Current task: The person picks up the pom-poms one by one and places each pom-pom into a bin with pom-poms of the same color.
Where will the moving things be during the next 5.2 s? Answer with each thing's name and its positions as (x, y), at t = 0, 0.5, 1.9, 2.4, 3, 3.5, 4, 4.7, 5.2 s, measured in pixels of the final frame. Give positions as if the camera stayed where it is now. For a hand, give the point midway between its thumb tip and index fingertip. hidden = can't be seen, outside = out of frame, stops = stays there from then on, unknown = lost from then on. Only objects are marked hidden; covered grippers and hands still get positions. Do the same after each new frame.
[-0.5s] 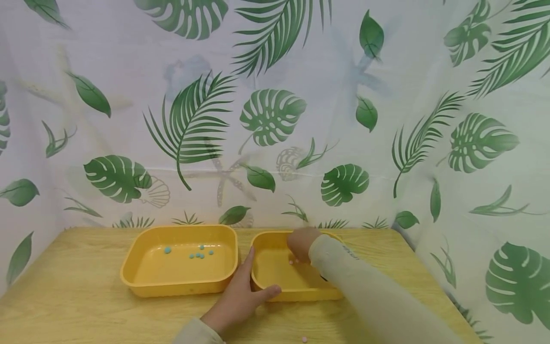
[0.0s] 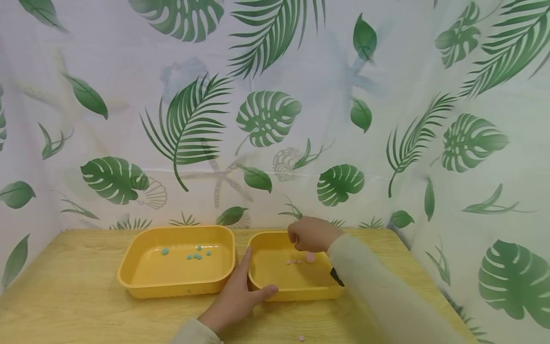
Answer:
right hand: (302, 239) (319, 255) (309, 305) (306, 326) (309, 328) (309, 329) (305, 327) (319, 268) (321, 262)

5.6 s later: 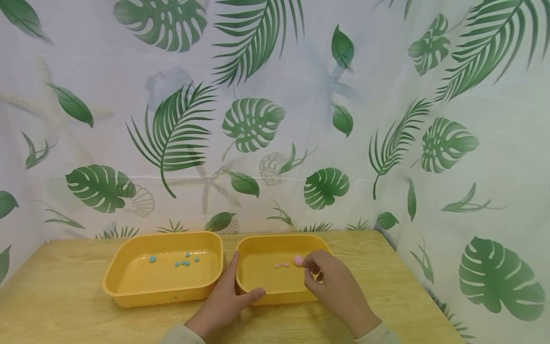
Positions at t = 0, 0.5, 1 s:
right hand: (312, 262) (304, 254) (291, 247)

